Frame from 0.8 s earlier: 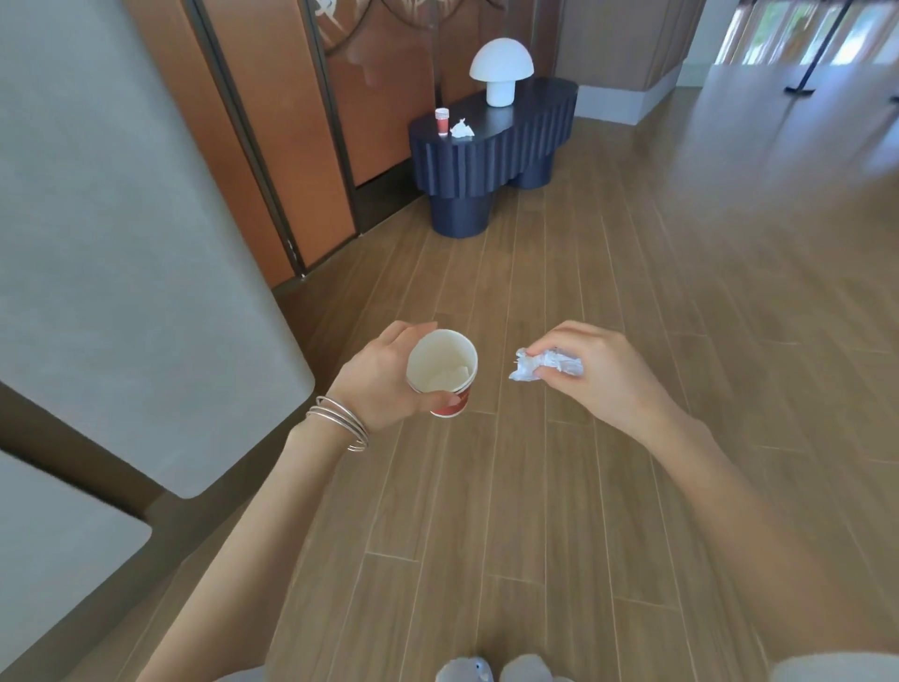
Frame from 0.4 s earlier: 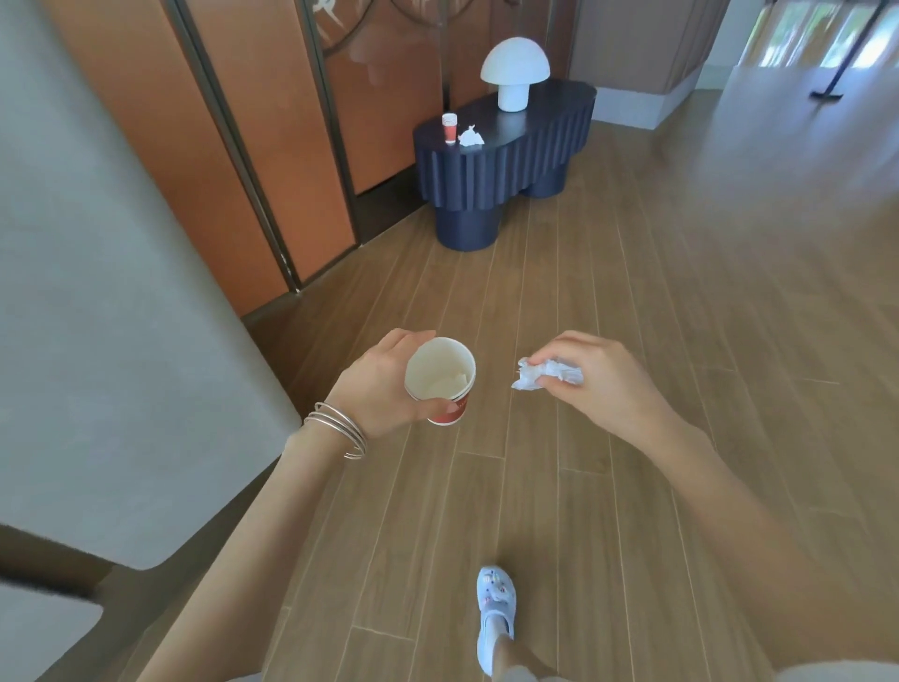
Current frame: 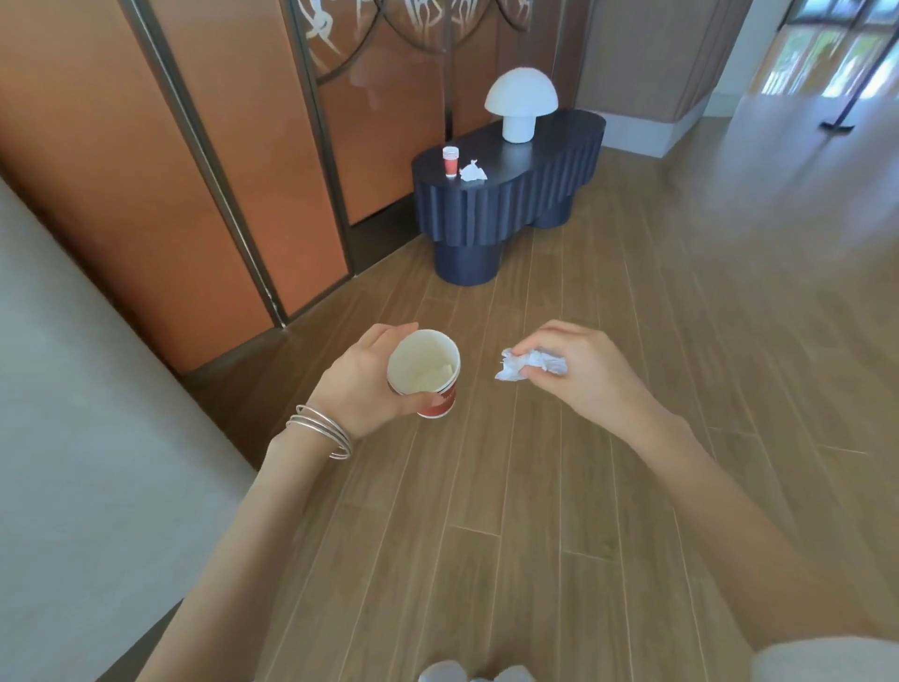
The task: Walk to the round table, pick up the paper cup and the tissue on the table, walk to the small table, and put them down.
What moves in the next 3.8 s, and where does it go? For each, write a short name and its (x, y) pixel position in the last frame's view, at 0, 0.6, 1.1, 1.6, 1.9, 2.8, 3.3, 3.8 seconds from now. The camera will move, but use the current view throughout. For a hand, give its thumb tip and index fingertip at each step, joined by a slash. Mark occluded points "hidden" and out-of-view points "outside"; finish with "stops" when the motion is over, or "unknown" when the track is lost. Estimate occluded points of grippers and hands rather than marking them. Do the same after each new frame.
red and white paper cup: (426, 370) (417, 202) (420, 177) (439, 121) (436, 118) (439, 99) (449, 118) (451, 147)
crumpled white tissue: (528, 364) (477, 201) (466, 175) (473, 121) (469, 119) (475, 110) (474, 139) (471, 162)
left hand: (437, 398)/(415, 323) (424, 216)/(414, 177) (426, 184)/(418, 158) (446, 127)/(437, 106) (443, 122)/(435, 105) (444, 102)/(438, 92) (453, 121)/(446, 114) (453, 151)/(449, 142)
right hand: (523, 368)/(513, 360) (474, 202)/(469, 199) (465, 175)/(460, 173) (472, 121)/(468, 120) (468, 120)/(465, 118) (473, 111)/(470, 109) (472, 139)/(470, 139) (471, 162)/(471, 161)

